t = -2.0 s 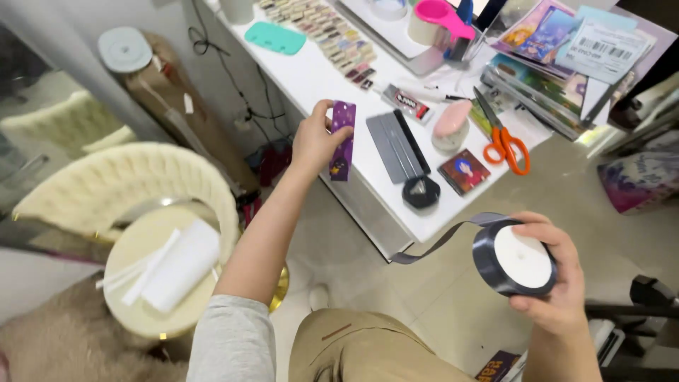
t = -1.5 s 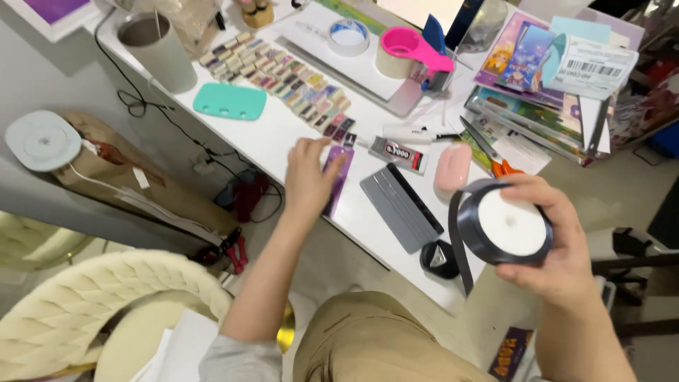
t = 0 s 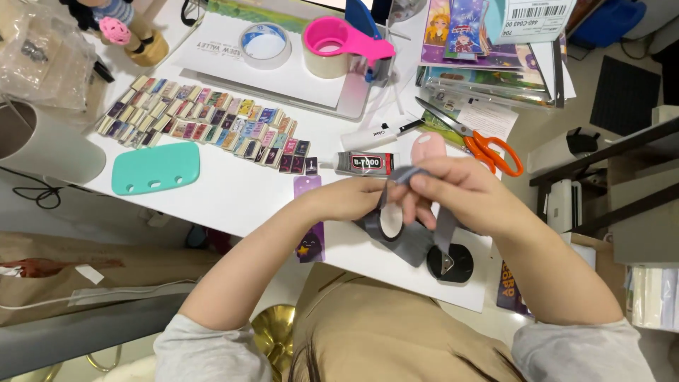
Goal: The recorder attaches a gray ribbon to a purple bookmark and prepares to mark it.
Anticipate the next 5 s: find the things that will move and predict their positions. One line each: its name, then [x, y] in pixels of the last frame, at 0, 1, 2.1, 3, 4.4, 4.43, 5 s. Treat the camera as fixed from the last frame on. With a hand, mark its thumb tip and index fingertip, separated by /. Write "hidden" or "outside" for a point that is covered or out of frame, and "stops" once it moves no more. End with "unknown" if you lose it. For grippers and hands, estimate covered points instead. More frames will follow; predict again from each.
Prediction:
gray ribbon spool: [389, 220] [392, 190] stops
gray ribbon strip: [416, 176] [443, 95] [423, 98] [425, 103] [360, 111] [353, 112] [302, 145]
orange-handled scissors: [472, 138] [472, 138] [472, 138] [472, 138] [484, 120] stops
left hand: [398, 192]/[398, 208] [411, 152]/[415, 152] [416, 143]/[424, 143] [426, 152]/[423, 159] [381, 148]/[385, 145] [375, 149]/[379, 145] [333, 165]/[333, 161]
right hand: [416, 180]/[399, 196] [435, 102]/[426, 49] [418, 118]/[423, 109] [440, 114]/[432, 105] [501, 142]/[509, 133] [501, 145]/[509, 135] [501, 153]/[516, 131]

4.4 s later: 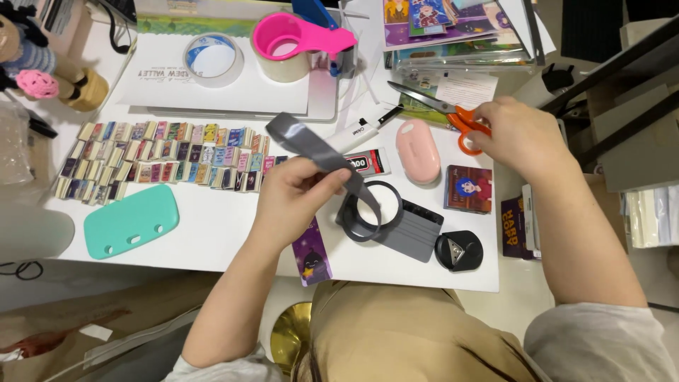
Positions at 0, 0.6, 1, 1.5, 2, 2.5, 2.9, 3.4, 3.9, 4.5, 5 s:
gray ribbon strip: [310, 143] [263, 186] [249, 189] [242, 174] [263, 196] [269, 193] [270, 198] [268, 200] [269, 201] [270, 203] [326, 194]
orange-handled scissors: [454, 112] [453, 109] [478, 215] [363, 251] [361, 234] [368, 236] [370, 235] [371, 235] [371, 235] [371, 236] [447, 169]
left hand: [343, 179]/[346, 173] [302, 201]/[302, 196] [298, 195]/[295, 188] [294, 177]/[293, 170] [315, 198]/[315, 199] [318, 193]/[315, 181] [324, 196]/[318, 182] [327, 196]/[318, 186] [325, 197]/[318, 187] [329, 200]/[320, 188] [374, 219]/[364, 209]
right hand: [476, 134]/[482, 120] [477, 139]/[488, 113] [482, 267]/[466, 234] [384, 294]/[356, 269] [372, 288]/[352, 251] [379, 292]/[353, 240] [381, 291]/[362, 256] [381, 291]/[368, 261] [378, 290]/[369, 264] [375, 288]/[368, 265] [398, 221]/[418, 195]

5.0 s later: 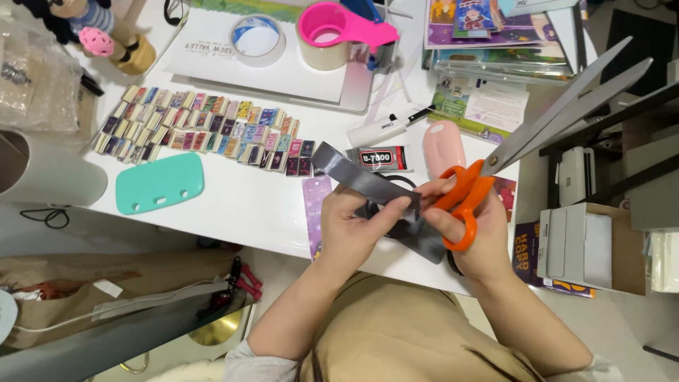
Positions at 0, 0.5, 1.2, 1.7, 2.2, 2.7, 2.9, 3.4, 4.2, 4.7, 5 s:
gray ribbon strip: [361, 178] [375, 194] [379, 145] [387, 140] [390, 138] [390, 139] [389, 140] [388, 142] [351, 146] [256, 180] [253, 195]
orange-handled scissors: [485, 170] [486, 183] [463, 209] [457, 219] [456, 216] [452, 216] [451, 215] [448, 216] [511, 182] [500, 131] [482, 127]
left hand: [406, 208]/[398, 198] [418, 214]/[410, 194] [421, 164]/[418, 159] [427, 159]/[425, 153] [429, 162]/[424, 159] [429, 164]/[423, 162] [428, 165]/[422, 163] [426, 167]/[419, 165] [387, 169]/[390, 156] [292, 183]/[279, 174] [287, 194]/[275, 186]
right hand: [428, 215]/[451, 192] [430, 217]/[454, 198] [451, 269]/[437, 224] [452, 286]/[431, 238] [443, 281]/[434, 242] [435, 277]/[433, 241] [432, 275]/[433, 241] [431, 273]/[433, 243] [517, 234]/[511, 200] [522, 164]/[530, 144] [505, 159]/[514, 139]

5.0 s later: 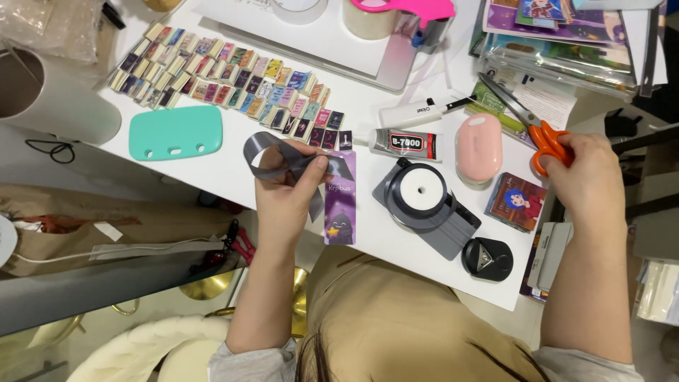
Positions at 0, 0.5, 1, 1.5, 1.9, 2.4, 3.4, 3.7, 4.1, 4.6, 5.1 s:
gray ribbon strip: [286, 159] [341, 163] [434, 240] [449, 207] [448, 127] [489, 120] [499, 111] [505, 81] [518, 85] [504, 93] [490, 99]
left hand: [322, 163]/[311, 153] [375, 181]/[371, 153] [403, 234]/[428, 213] [359, 138]/[395, 146] [466, 142]/[477, 122] [498, 110]/[487, 109] [511, 136]/[508, 111] [495, 114]/[503, 110] [499, 119]/[508, 109] [494, 112]/[504, 96] [494, 107]/[493, 95]
right hand: [550, 163]/[564, 143] [539, 152]/[558, 129] [467, 261]/[458, 246] [525, 216]/[542, 206] [494, 146]/[486, 133] [542, 153]/[533, 149] [490, 128]/[505, 129] [474, 139]/[491, 139] [475, 139]/[491, 141] [456, 146]/[469, 142] [451, 158]/[463, 154]

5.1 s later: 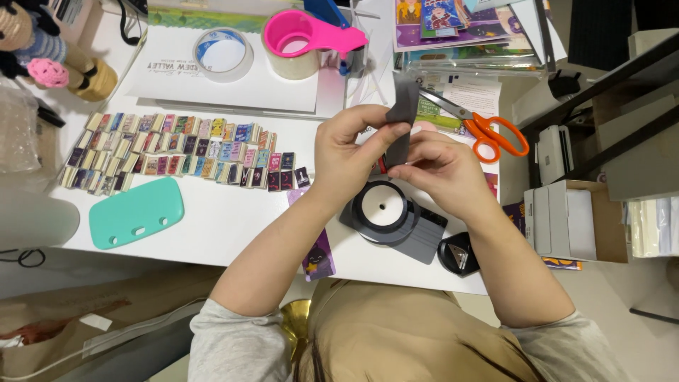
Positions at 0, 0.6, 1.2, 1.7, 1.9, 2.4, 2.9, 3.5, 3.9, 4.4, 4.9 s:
purple bookmark: [317, 253] [303, 236] [289, 242] [356, 244] [369, 242] [374, 259] [366, 262] [362, 291] [361, 296] [370, 286] [360, 276]
gray ribbon strip: [401, 119] [407, 157] [412, 160] [397, 176] [403, 165] [402, 175] [413, 192] [399, 221] [386, 218] [380, 179] [365, 199]
left hand: [402, 128]/[398, 118] [318, 228]/[282, 215] [299, 272]/[266, 251] [351, 279]/[338, 239] [364, 275]/[354, 234] [368, 220]/[365, 201] [366, 215]/[364, 198] [367, 243]/[363, 234] [367, 242]/[361, 235] [362, 234]/[359, 227] [355, 234]/[350, 221]
right hand: [389, 176]/[398, 170] [398, 193]/[402, 178] [401, 194]/[400, 173] [383, 211]/[383, 196] [386, 200]/[391, 180] [375, 205]/[385, 197] [383, 210]/[383, 212] [381, 243]/[374, 244] [377, 249]/[370, 245] [373, 230]/[367, 211] [369, 232]/[368, 223]

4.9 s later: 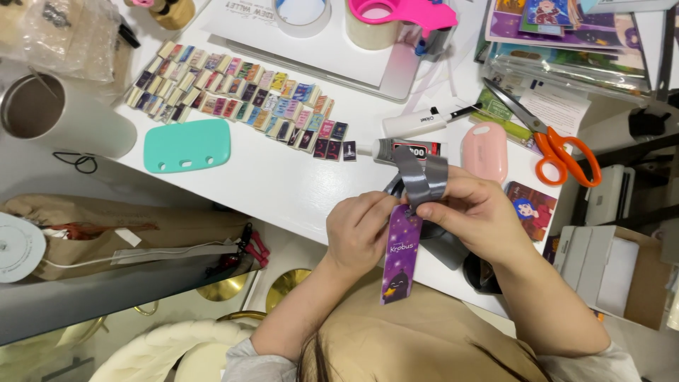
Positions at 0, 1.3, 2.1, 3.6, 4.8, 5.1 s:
purple bookmark: [400, 255] [403, 247] [400, 232] [432, 224] [426, 237] [422, 236]
gray ribbon strip: [423, 179] [419, 177] [410, 199] [446, 184] [441, 195] [441, 199]
left hand: [404, 212]/[402, 198] [398, 200]/[401, 193] [413, 168]/[398, 155] [433, 194]/[439, 174] [419, 176]/[419, 180] [425, 184]/[433, 179]
right hand: [417, 215]/[418, 205] [422, 208]/[421, 198] [421, 222]/[427, 224] [444, 208]/[454, 208] [460, 204]/[464, 212] [454, 210]/[468, 219]

